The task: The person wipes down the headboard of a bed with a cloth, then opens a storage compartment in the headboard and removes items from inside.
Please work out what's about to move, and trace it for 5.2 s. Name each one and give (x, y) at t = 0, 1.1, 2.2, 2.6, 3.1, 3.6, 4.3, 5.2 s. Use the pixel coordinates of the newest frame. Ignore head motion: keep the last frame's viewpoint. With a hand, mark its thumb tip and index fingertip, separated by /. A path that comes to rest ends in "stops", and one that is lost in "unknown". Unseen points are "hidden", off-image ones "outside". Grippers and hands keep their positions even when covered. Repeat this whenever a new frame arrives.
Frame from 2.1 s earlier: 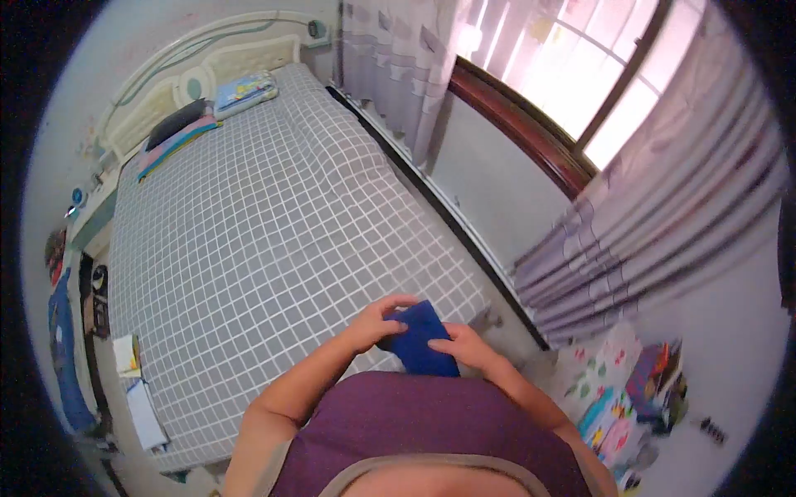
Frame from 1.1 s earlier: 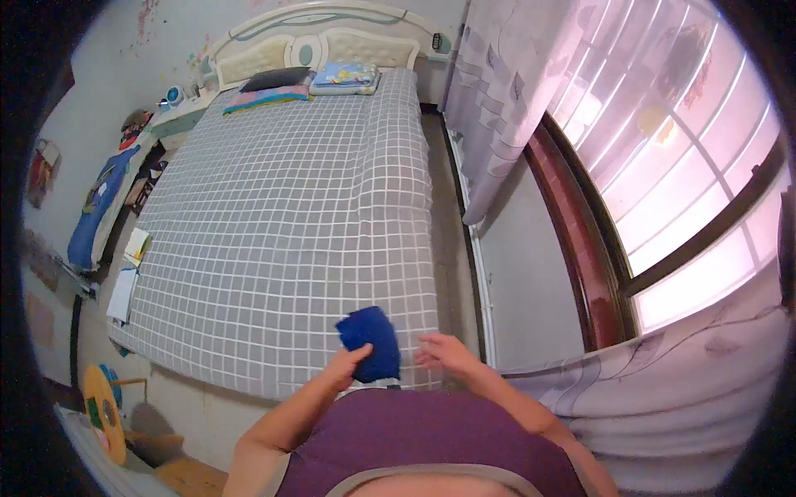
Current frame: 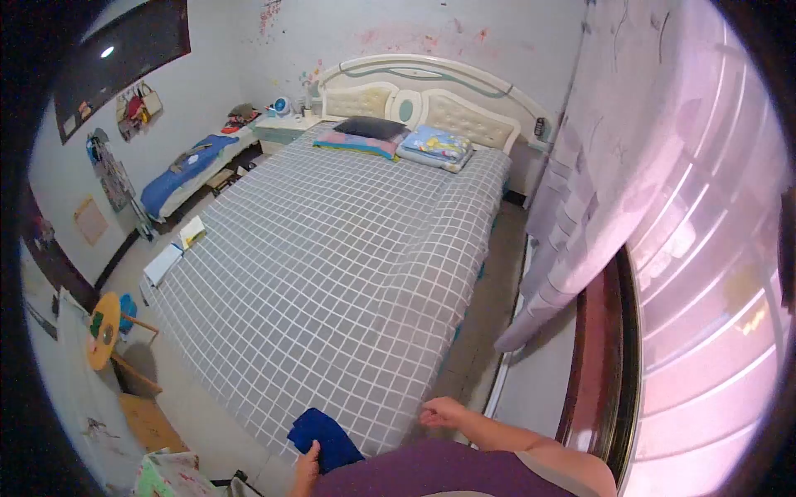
dark blue cloth: (323, 439) (399, 324) (452, 224) (459, 195) (475, 173) (478, 151) (484, 119) (431, 77)
left hand: (316, 438)/(319, 436) (394, 320)/(396, 325) (446, 218)/(445, 225) (455, 190)/(455, 197) (472, 169)/(471, 175) (476, 147)/(474, 153) (484, 116)/(480, 119) (434, 74)/(429, 74)
right hand: (422, 407)/(422, 409) (481, 270)/(479, 275) (499, 180)/(499, 184) (506, 167)/(504, 171) (510, 140)/(509, 143) (522, 135)/(521, 136) (523, 97)/(524, 91) (521, 96)/(523, 93)

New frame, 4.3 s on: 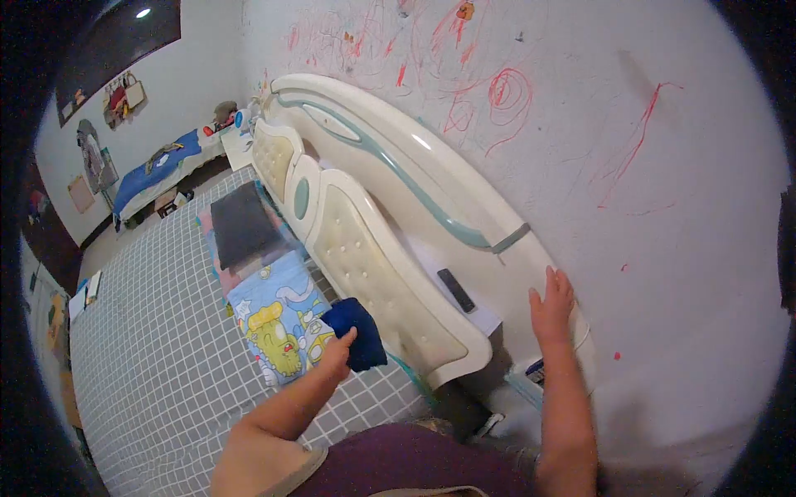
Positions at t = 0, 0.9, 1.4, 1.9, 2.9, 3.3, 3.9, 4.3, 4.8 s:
dark blue cloth: (354, 333) (321, 145) (331, 81) (370, 97) (384, 102) (487, 197) (388, 114) (336, 82) (483, 195)
left hand: (353, 328)/(353, 323) (326, 137)/(323, 136) (329, 80)/(328, 81) (366, 103)/(361, 97) (381, 114)/(376, 102) (492, 226)/(498, 202) (379, 122)/(379, 109) (331, 88)/(331, 90) (481, 222)/(492, 202)
right hand: (534, 295)/(552, 270) (536, 280)/(552, 268) (548, 274)/(558, 270) (544, 272)/(553, 268) (537, 276)/(555, 269) (544, 275)/(556, 271) (555, 288)/(567, 283) (546, 282)/(563, 280) (543, 275)/(555, 270)

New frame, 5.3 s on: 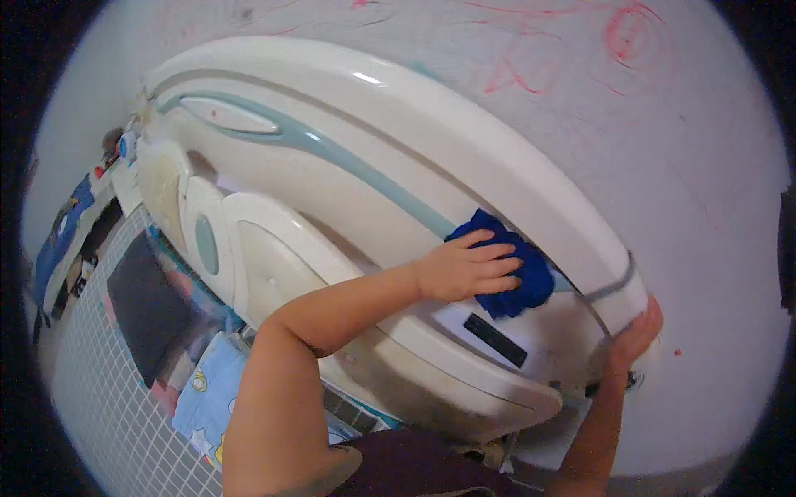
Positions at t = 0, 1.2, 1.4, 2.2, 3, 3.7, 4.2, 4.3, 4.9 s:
dark blue cloth: (504, 263) (266, 111) (361, 153) (414, 207) (207, 87) (281, 122) (237, 134) (228, 132) (248, 131)
left hand: (485, 288)/(507, 286) (270, 116)/(256, 101) (364, 166)/(355, 141) (411, 221)/(414, 204) (214, 84)/(209, 86) (309, 140)/(274, 123) (242, 127)/(239, 128) (228, 123)/(230, 126) (256, 123)/(250, 119)

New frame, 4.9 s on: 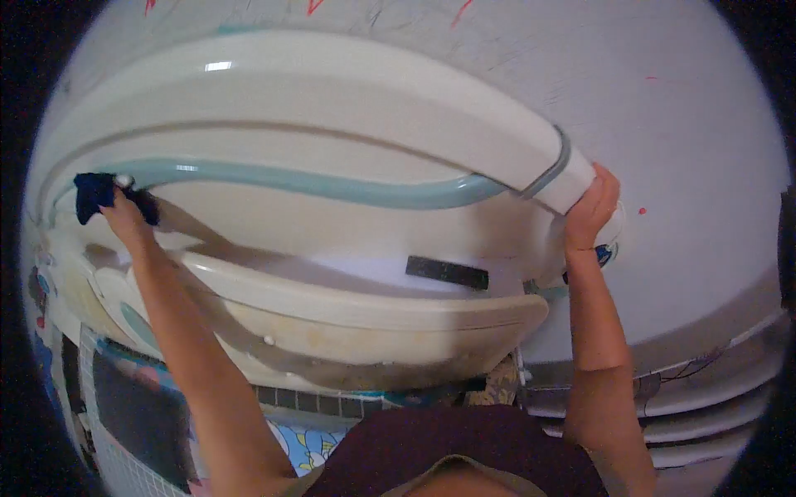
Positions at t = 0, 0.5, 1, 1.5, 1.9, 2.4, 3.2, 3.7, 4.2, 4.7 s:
dark blue cloth: (112, 198) (347, 78) (603, 207) (594, 204) (586, 205) (601, 222) (620, 238) (574, 203) (597, 231) (548, 239)
blue power strip with white cord: (601, 255) (601, 255) (601, 255) (601, 255) (601, 255) (635, 280) (653, 269) (614, 268) (608, 265) (608, 265)
left hand: (114, 185)/(110, 185) (404, 110)/(374, 53) (597, 232)/(628, 220) (576, 228)/(612, 225) (565, 234)/(601, 231) (583, 249)/(608, 249) (617, 266)/(627, 262) (551, 231)/(576, 230) (579, 256)/(602, 252) (530, 255)/(531, 251)
right hand: (599, 180)/(595, 166) (590, 201)/(601, 182) (590, 341)/(596, 327) (598, 351)/(599, 343) (582, 304)/(610, 291) (621, 296)/(642, 281) (645, 285)/(660, 267) (603, 284)/(625, 266) (596, 280)/(618, 264) (597, 279)/(617, 262)

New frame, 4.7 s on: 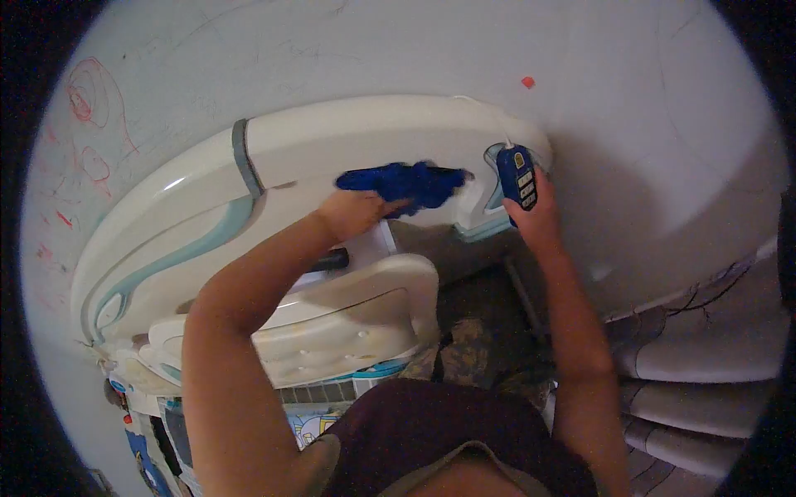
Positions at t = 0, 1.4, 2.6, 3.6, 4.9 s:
dark blue cloth: (404, 185) (434, 217) (522, 281) (545, 293) (523, 181)
blue power strip with white cord: (517, 178) (521, 198) stops
left hand: (378, 216)/(391, 208) (418, 233)/(436, 213) (500, 245)/(502, 240) (552, 293)/(555, 270) (430, 145)/(470, 108)
right hand: (509, 201)/(536, 167) (472, 259)/(488, 231) (555, 267)/(549, 271) (550, 291)/(562, 265) (499, 193)/(511, 157)

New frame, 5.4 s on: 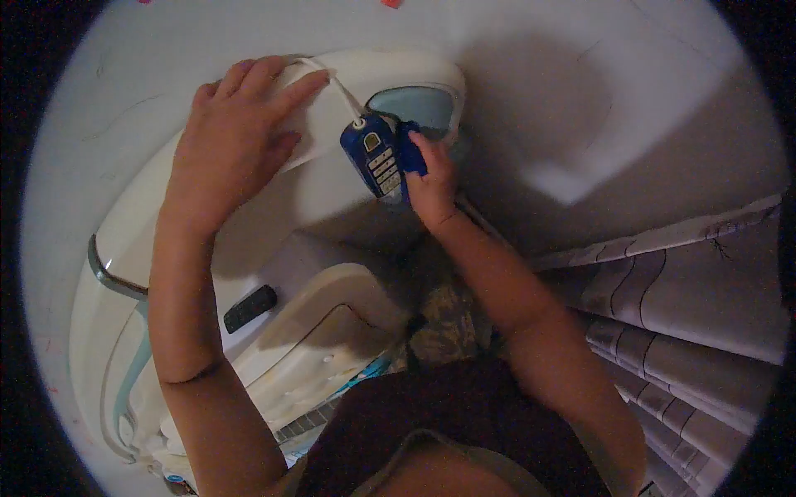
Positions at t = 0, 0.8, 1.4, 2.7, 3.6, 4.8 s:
dark blue cloth: (409, 155) (406, 203) (443, 100) (456, 140) (383, 205) (355, 218)
left hand: (277, 132)/(317, 72) (278, 128)/(311, 65) (270, 133)/(301, 69) (281, 120)/(316, 62) (282, 130)/(304, 67) (253, 362)/(244, 349)
right hand: (411, 168)/(411, 132) (413, 172)/(430, 166) (437, 106)/(453, 95) (459, 148)/(465, 128) (389, 207)/(389, 199) (352, 202)/(352, 201)

